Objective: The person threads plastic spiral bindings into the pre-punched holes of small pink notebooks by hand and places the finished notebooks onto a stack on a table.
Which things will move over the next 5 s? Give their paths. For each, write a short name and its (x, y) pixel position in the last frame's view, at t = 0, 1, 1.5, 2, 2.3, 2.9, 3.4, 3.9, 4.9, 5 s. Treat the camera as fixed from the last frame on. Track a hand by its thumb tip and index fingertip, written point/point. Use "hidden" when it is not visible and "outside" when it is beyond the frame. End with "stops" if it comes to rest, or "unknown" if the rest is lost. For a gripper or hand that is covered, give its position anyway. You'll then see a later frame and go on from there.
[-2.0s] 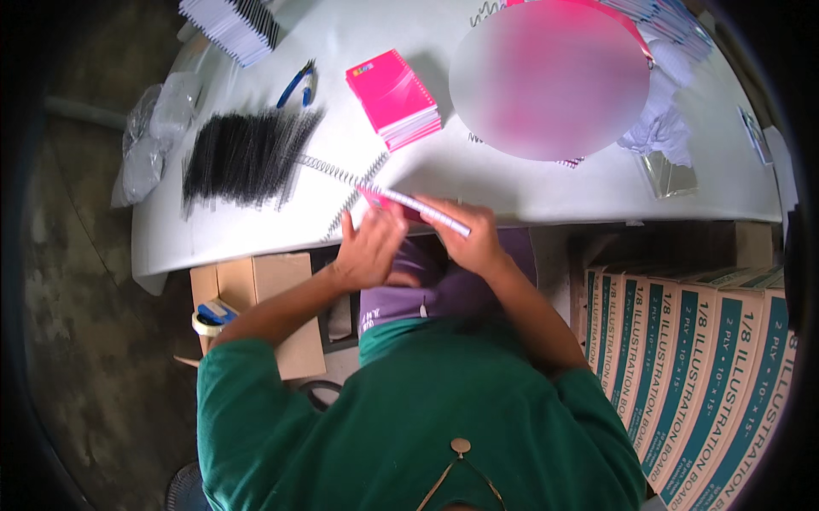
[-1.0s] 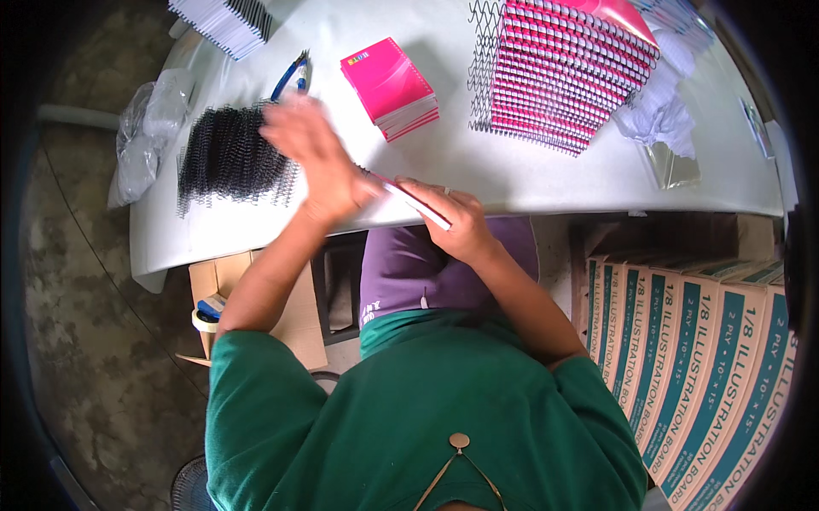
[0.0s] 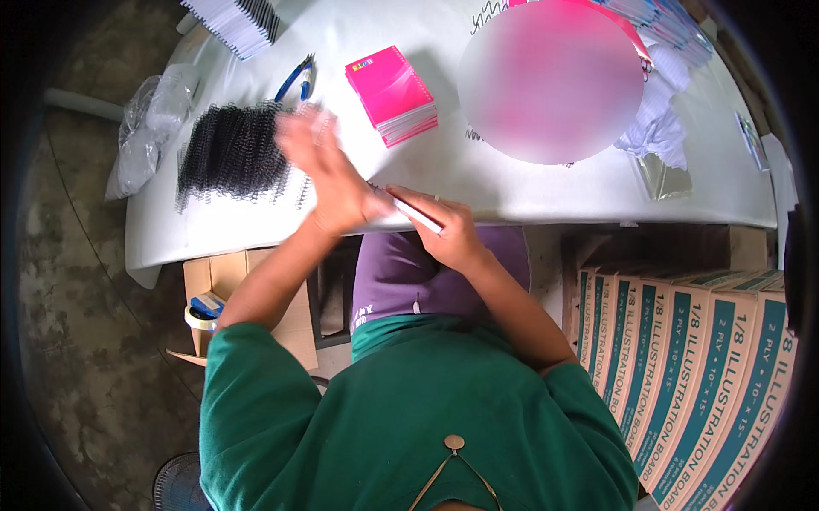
small pink notebook: (409, 211) (418, 211) (393, 178) (476, 153) outside (582, 17) stops
small pink notebook: (389, 87) (389, 87) (389, 87) (389, 87) (389, 87) (389, 87) (399, 123) (409, 138) (430, 170) (430, 170)
black plastic spiral coil: (376, 189) (354, 169) (372, 167) (541, 35) hidden outside hidden hidden hidden hidden
black plastic spiral coil: (305, 189) (305, 189) (305, 189) (305, 189) (305, 189) (305, 189) (305, 189) (305, 189) (356, 158) (359, 158)
left hand: (401, 208)/(341, 124) (440, 271)/(427, 185) (429, 198)/(438, 180) (463, 184)/(476, 79) outside outside/(503, 6) (417, 173)/(428, 136) (413, 138)/(417, 105) (359, 157)/(353, 170) (360, 157)/(352, 172)
right hand: (408, 211)/(397, 186) (398, 218)/(390, 187) (410, 200)/(411, 191) (484, 153)/(516, 106) (700, 39)/(686, 25) (643, 53)/(640, 51) (491, 170)/(486, 151) (469, 158)/(458, 137) (445, 177)/(436, 156) (445, 177)/(436, 156)

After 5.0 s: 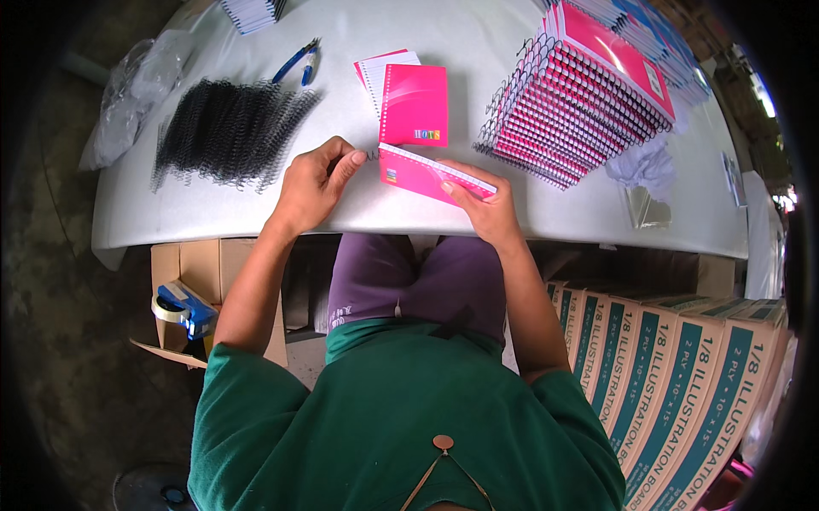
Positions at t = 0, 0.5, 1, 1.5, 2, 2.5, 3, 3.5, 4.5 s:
small pink notebook: (434, 176) (429, 182) (424, 188) (400, 216) (391, 221) (397, 219) (412, 224) (402, 181) (605, 43)
black plastic spiral coil: (367, 156) (367, 149) (363, 154) (313, 168) (355, 189) (360, 188) (350, 174) (379, 167) (618, 63)
left hand: (362, 154)/(348, 168) (361, 152)/(351, 167) (373, 169)/(380, 144) (389, 239)/(345, 159) (396, 251)/(351, 163) (409, 292)/(405, 220) (419, 256)/(396, 176) (430, 215)/(440, 192) (556, 4)/(535, 14)

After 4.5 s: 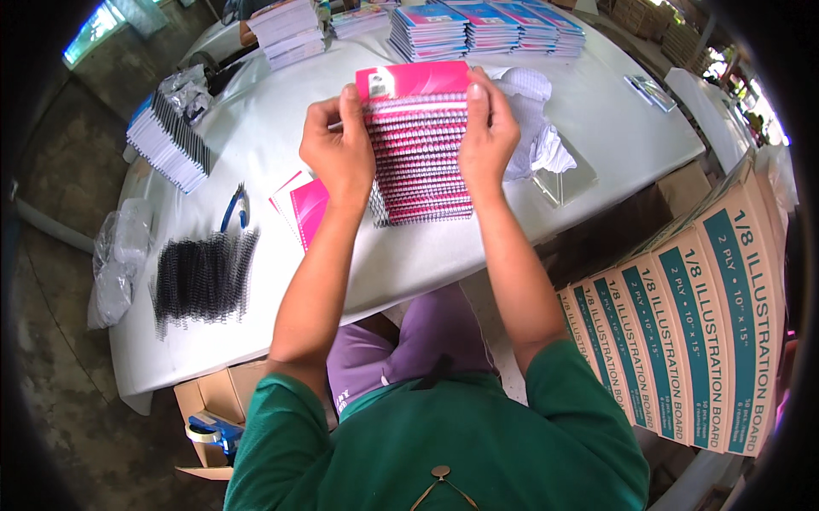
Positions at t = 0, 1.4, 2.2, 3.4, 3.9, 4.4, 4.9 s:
small pink notebook: (311, 210) (341, 310) (340, 262) (342, 264) (342, 266) (338, 274) (328, 302)
black plastic spiral coil: hidden hidden hidden (226, 257) (296, 259) (265, 260) (269, 281)
left hand: (351, 90)/(349, 104) (306, 327)/(313, 304) (327, 295)/(320, 265) (224, 256)/(220, 260) (291, 260)/(295, 277) (293, 285)/(287, 274) (317, 315)/(249, 274)
right hand: (475, 87)/(473, 72) (382, 248)/(352, 272) (352, 268)/(363, 256) (359, 262)/(348, 249) (361, 265)/(347, 252) (353, 282)/(338, 267) (350, 310)/(323, 293)

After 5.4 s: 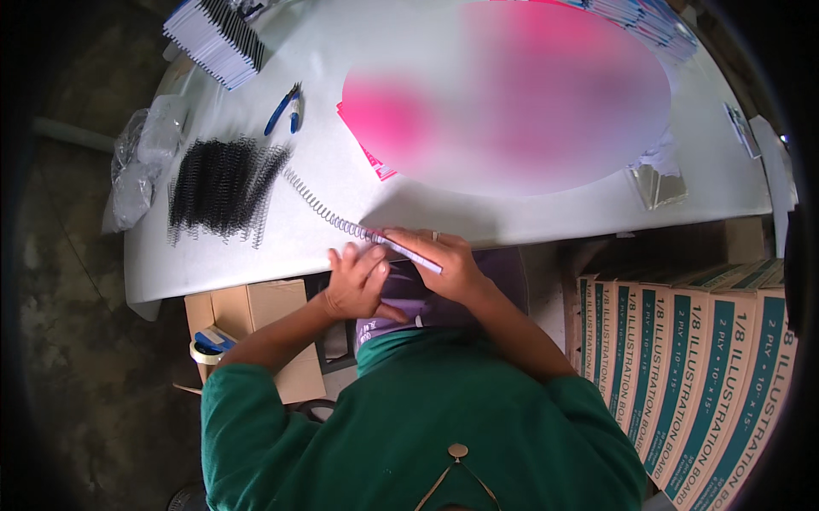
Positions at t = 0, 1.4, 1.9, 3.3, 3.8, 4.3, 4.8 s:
small pink notebook: (404, 252) (402, 217) (408, 224) (562, 26) (566, 24) (570, 21) (574, 19)
small pink notebook: (385, 121) (385, 121) (385, 121) (385, 121) (396, 159) (439, 190) (439, 205)
black plastic spiral coil: (326, 215) (351, 201) (380, 214) (576, 1) hidden hidden hidden
black plastic spiral coil: hidden hidden hidden hidden hidden (275, 165) (392, 236)
left hand: (400, 320)/(381, 260) (423, 243)/(434, 215) (423, 242)/(427, 219) outside/(498, 9) (393, 208)/(406, 179) (278, 172)/(262, 166) (396, 246)/(381, 187)
right hand: (409, 255)/(386, 232) (403, 229)/(412, 188) (396, 232)/(406, 191) (640, 53)/(635, 55) (526, 193)/(476, 198) (462, 203)/(459, 191) (450, 210)/(454, 198)

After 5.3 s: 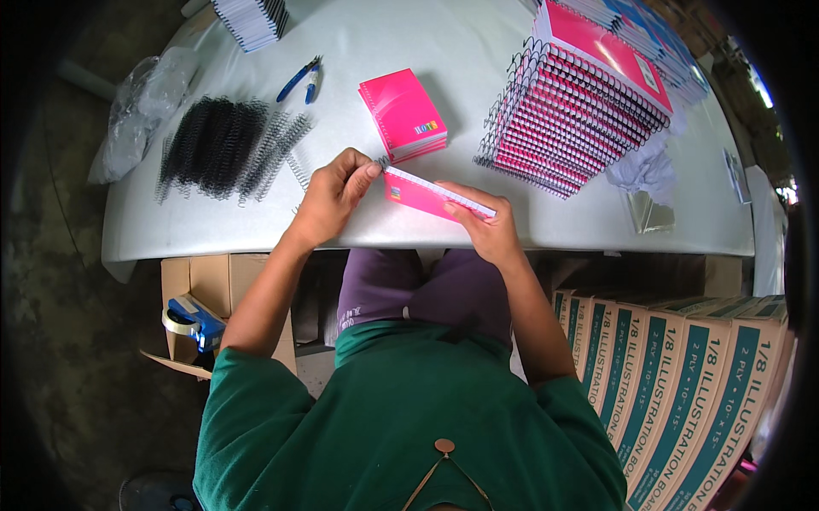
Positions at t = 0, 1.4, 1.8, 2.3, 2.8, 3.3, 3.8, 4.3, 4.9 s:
small pink notebook: (435, 197) (405, 234) (413, 243) (400, 237) (408, 205) (416, 192) (576, 174) (612, 50) (618, 54)
black plastic spiral coil: (380, 164) (350, 201) (334, 180) (363, 213) (397, 192) (391, 175) (587, 146) (605, 70) hidden
left hand: (376, 169)/(372, 181) (381, 233)/(304, 151) (409, 274)/(367, 191) (402, 270)/(377, 199) (438, 298)/(436, 231) (441, 218)/(456, 206) (513, 133)/(527, 79) (541, 21)/(530, 24) (411, 169)/(417, 134)
right hand: (448, 205)/(439, 183) (422, 239)/(405, 217) (415, 245)/(403, 220) (408, 242)/(399, 216) (413, 224)/(420, 191) (421, 215)/(424, 186) (601, 186)/(645, 156) (674, 107)/(672, 83) (562, 211)/(570, 180)

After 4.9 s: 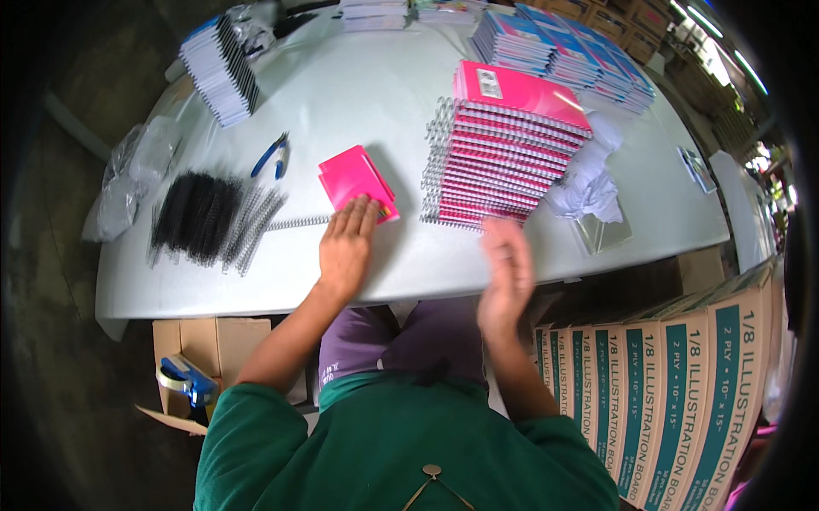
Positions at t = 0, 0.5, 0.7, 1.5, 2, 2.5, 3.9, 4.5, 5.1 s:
small pink notebook: (361, 185) (405, 278) (396, 255) (399, 242) (393, 246) (390, 257) (377, 297) (381, 286) (385, 296)
black plastic spiral coil: (298, 222) (298, 222) (298, 222) (341, 230) (338, 222) (344, 235) (303, 259) (315, 253) (313, 258)
left hand: (368, 233)/(369, 201) (342, 272)/(355, 219) (365, 250)/(363, 234) (335, 229)/(332, 239) (338, 216)/(329, 224) (343, 252)/(345, 227) (367, 329)/(321, 267) (379, 327)/(355, 272) (380, 346)/(355, 275)
right hand: (501, 250)/(506, 219) (443, 260)/(433, 233) (421, 251)/(418, 221) (408, 247)/(402, 229) (405, 252)/(397, 235) (401, 264)/(391, 245) (379, 295)/(367, 277) (379, 284)/(373, 263) (375, 291)/(363, 271)

